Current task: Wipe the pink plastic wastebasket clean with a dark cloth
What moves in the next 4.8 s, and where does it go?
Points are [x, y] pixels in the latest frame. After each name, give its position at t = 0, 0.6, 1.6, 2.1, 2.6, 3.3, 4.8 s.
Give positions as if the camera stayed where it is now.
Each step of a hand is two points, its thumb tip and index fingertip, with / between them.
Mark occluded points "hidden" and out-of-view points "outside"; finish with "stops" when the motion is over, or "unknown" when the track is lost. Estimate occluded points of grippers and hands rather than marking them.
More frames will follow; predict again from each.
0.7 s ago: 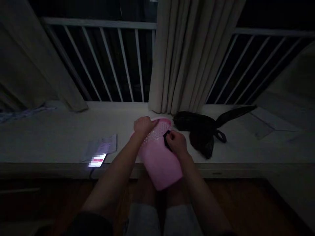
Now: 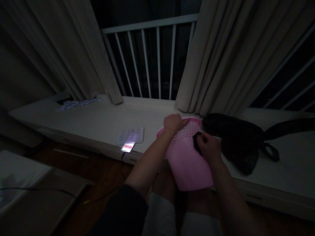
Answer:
pink plastic wastebasket: [190, 154] [188, 155] [188, 156] [185, 157] [182, 156] [184, 152] [182, 152]
left hand: [190, 119]/[177, 120] [191, 119]/[178, 120] [189, 119]/[177, 121] [184, 120]/[173, 122] [179, 121]/[168, 124] [188, 117]/[176, 119] [184, 117]/[172, 120]
right hand: [197, 137]/[201, 143] [197, 138]/[200, 143] [200, 137]/[201, 143] [196, 137]/[198, 143] [193, 137]/[194, 143] [200, 133]/[201, 139] [196, 134]/[196, 140]

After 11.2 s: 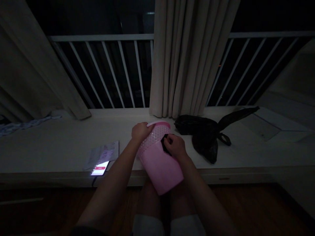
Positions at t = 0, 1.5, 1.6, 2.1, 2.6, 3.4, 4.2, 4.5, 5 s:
dark cloth: [164, 143] [167, 142] [166, 142] [165, 143] [166, 142] [170, 137] [167, 139] [164, 140] [169, 143]
right hand: [165, 139]/[168, 144] [168, 137]/[171, 143] [167, 138]/[170, 143] [166, 139]/[170, 144] [167, 138]/[170, 143] [166, 140]/[168, 138] [177, 132]/[178, 132] [167, 134]/[168, 136] [174, 131]/[173, 138]

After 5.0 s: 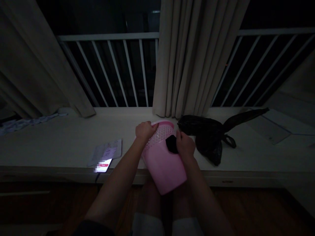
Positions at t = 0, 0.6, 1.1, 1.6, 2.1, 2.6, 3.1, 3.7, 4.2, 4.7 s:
right hand: [177, 131]/[176, 138] [175, 135]/[175, 140] [166, 139]/[171, 143] [171, 133]/[173, 137] [165, 139]/[169, 141] [170, 134]/[173, 139] [172, 134]/[175, 139] [170, 135]/[175, 139] [176, 134]/[178, 138] [169, 137]/[173, 140]

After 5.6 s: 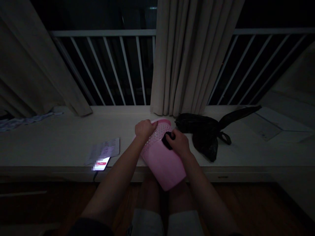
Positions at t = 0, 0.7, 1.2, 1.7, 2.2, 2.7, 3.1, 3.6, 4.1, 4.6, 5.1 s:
right hand: [167, 135]/[171, 138] [166, 141]/[159, 138] [164, 140]/[159, 137] [166, 139]/[161, 134] [164, 140]/[159, 137] [162, 139]/[160, 138] [162, 139]/[160, 138] [162, 140]/[160, 138] [171, 134]/[170, 134] [171, 133]/[171, 137] [167, 135]/[168, 139]

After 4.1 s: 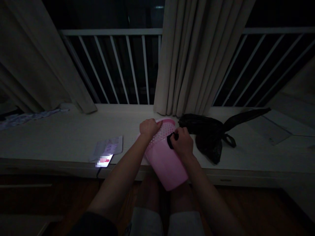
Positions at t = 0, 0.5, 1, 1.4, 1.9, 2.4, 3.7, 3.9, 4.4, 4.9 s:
right hand: [174, 135]/[174, 134] [175, 134]/[174, 138] [171, 136]/[171, 139] [173, 136]/[173, 140] [173, 135]/[173, 140] stops

